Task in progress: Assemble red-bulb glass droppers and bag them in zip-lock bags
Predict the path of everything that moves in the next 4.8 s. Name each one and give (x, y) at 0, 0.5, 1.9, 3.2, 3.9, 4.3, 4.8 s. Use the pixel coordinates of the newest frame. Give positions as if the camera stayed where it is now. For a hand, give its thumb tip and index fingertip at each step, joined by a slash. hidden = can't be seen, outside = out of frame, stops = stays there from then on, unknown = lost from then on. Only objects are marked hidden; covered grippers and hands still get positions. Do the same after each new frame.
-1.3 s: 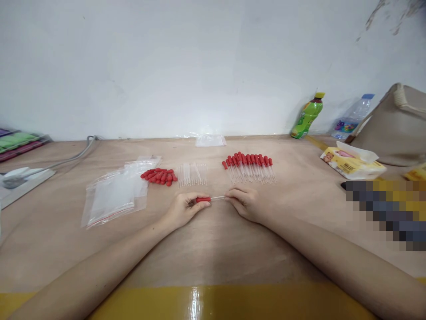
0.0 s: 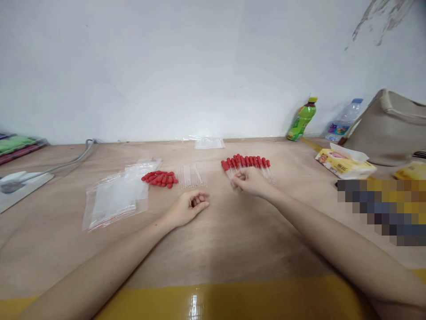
red rubber bulb: (226, 166) (231, 160) hidden hidden hidden hidden hidden
clear glass dropper tube: (232, 180) (237, 172) hidden hidden hidden hidden hidden
red rubber bulb: hidden hidden hidden (201, 164) (204, 192) (206, 196) (208, 203)
clear glass dropper tube: hidden hidden (218, 175) (237, 179) (220, 195) (220, 197) (222, 201)
left hand: (208, 203)/(209, 195) (207, 204)/(210, 201) (191, 171)/(191, 172) (204, 167)/(201, 166) (208, 196)/(206, 193) (211, 200)/(212, 197) (213, 204)/(216, 204)
right hand: (233, 180)/(234, 188) (236, 168)/(240, 176) (220, 176)/(219, 176) (239, 183)/(236, 183) (227, 198)/(222, 197) (226, 199)/(219, 198) (228, 201)/(222, 202)

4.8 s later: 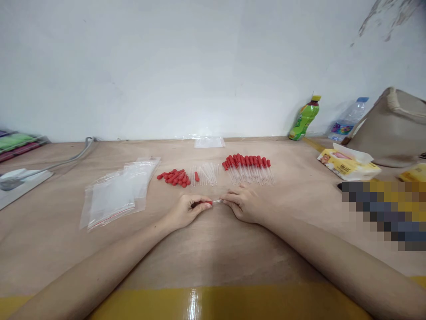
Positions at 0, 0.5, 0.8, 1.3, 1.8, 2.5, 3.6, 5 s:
red rubber bulb: (206, 203) (204, 200) (204, 203) (203, 203) (202, 200) (226, 165) hidden hidden
clear glass dropper tube: (220, 201) (220, 199) (220, 201) (219, 203) (218, 202) (231, 176) hidden hidden
red rubber bulb: (197, 177) (197, 177) (197, 177) (197, 177) (197, 177) (197, 177) (196, 176) (206, 191)
clear glass dropper tube: hidden hidden hidden hidden hidden hidden (212, 175) (219, 192)
left hand: (211, 205)/(214, 204) (211, 204)/(211, 201) (212, 206)/(212, 204) (211, 207)/(211, 204) (209, 203)/(211, 196) (207, 201)/(210, 200) (200, 176)/(193, 179) (209, 195)/(210, 195)
right hand: (227, 201)/(220, 202) (228, 200)/(223, 201) (226, 202)/(222, 204) (223, 203)/(220, 207) (220, 203)/(224, 209) (230, 169)/(233, 171) (214, 171)/(215, 170) (228, 198)/(222, 197)

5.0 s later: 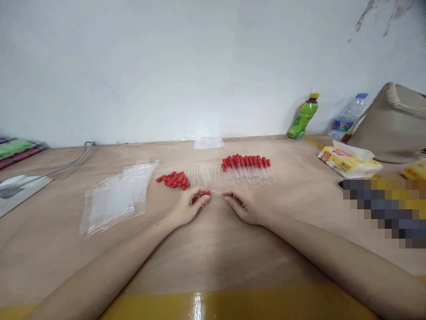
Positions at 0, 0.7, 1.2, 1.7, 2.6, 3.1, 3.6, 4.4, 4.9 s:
red rubber bulb: (206, 193) (206, 201) (207, 201) (206, 203) (204, 202) (204, 203) (204, 201) (233, 159) hidden
clear glass dropper tube: (219, 194) (220, 202) (221, 200) (221, 201) (220, 201) (219, 202) (218, 201) (239, 171) hidden
left hand: (209, 197)/(210, 197) (210, 202)/(212, 203) (211, 203)/(213, 203) (212, 205)/(214, 205) (211, 206)/(212, 202) (210, 206)/(213, 203) (210, 204)/(211, 201) stops
right hand: (228, 200)/(222, 198) (227, 203)/(221, 204) (228, 200)/(224, 202) (232, 199)/(225, 203) (225, 201)/(223, 205) (220, 201)/(224, 210) (218, 200)/(222, 209) (234, 163)/(239, 171) (221, 174)/(221, 178)

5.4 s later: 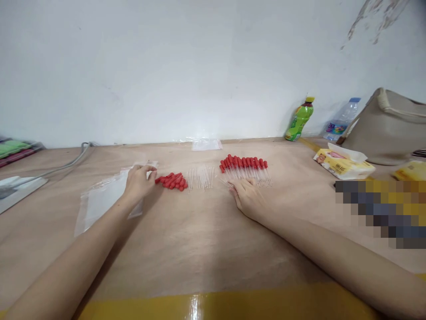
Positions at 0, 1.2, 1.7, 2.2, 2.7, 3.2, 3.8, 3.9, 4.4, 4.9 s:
red rubber bulb: (158, 180) (206, 196) (208, 204) (208, 206) (207, 207) (207, 206) (222, 176) (221, 168) (219, 165) (217, 166)
clear glass dropper tube: (230, 184) (220, 197) (222, 203) (221, 203) (222, 205) (221, 207) (230, 190) (230, 180) (221, 177) (220, 177)
left hand: (156, 172)/(157, 172) (210, 200)/(209, 199) (211, 206)/(215, 206) (211, 206)/(214, 209) (212, 209)/(213, 207) (211, 210)/(214, 207) (208, 203)/(210, 200) (209, 204)/(211, 204) (209, 205)/(210, 204) unknown
right hand: (232, 188)/(228, 186) (226, 200)/(223, 201) (227, 203)/(224, 204) (227, 201)/(224, 203) (226, 203)/(226, 208) (222, 205)/(226, 214) (227, 189)/(230, 196) (227, 180)/(229, 187) (218, 170)/(223, 175) (215, 175)/(216, 176)

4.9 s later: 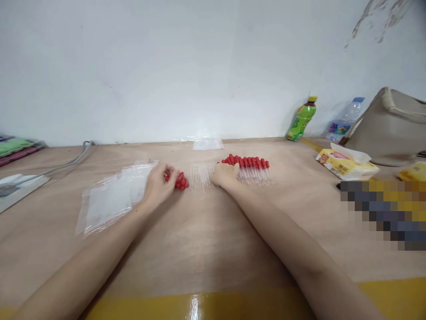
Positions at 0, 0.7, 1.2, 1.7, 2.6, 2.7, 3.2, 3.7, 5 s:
red rubber bulb: hidden (164, 175) (210, 201) (207, 194) (209, 195) (209, 196) (209, 205) (205, 203) (205, 202)
clear glass dropper tube: (212, 178) (231, 184) (232, 186) (228, 189) (222, 197) (222, 198) (223, 203) (222, 202) (221, 206)
right hand: (216, 175)/(217, 176) (236, 186)/(237, 188) (238, 188)/(237, 190) (235, 191)/(228, 189) (228, 202)/(223, 201) (227, 203)/(223, 202) (227, 204)/(222, 205) (230, 201)/(228, 205) (222, 208)/(227, 216)

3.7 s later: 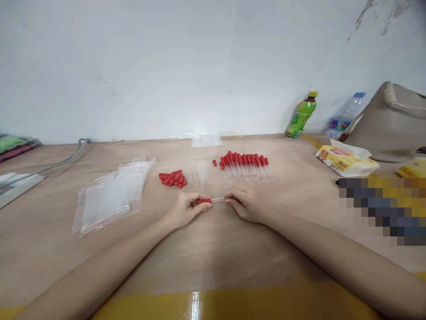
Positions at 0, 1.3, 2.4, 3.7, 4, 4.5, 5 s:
red rubber bulb: (204, 201) (204, 200) (214, 166) stops
clear glass dropper tube: (220, 200) (219, 204) (218, 177) hidden hidden hidden hidden
red rubber bulb: hidden hidden hidden hidden (203, 193) (204, 196) (205, 203)
clear glass dropper tube: hidden hidden hidden (229, 183) (220, 188) (217, 196) (220, 200)
right hand: (229, 199)/(226, 202) (221, 205)/(226, 214) (208, 168)/(213, 173) (234, 186)/(230, 185) (229, 193)/(224, 192) (225, 198)/(224, 203) (228, 199)/(223, 201)

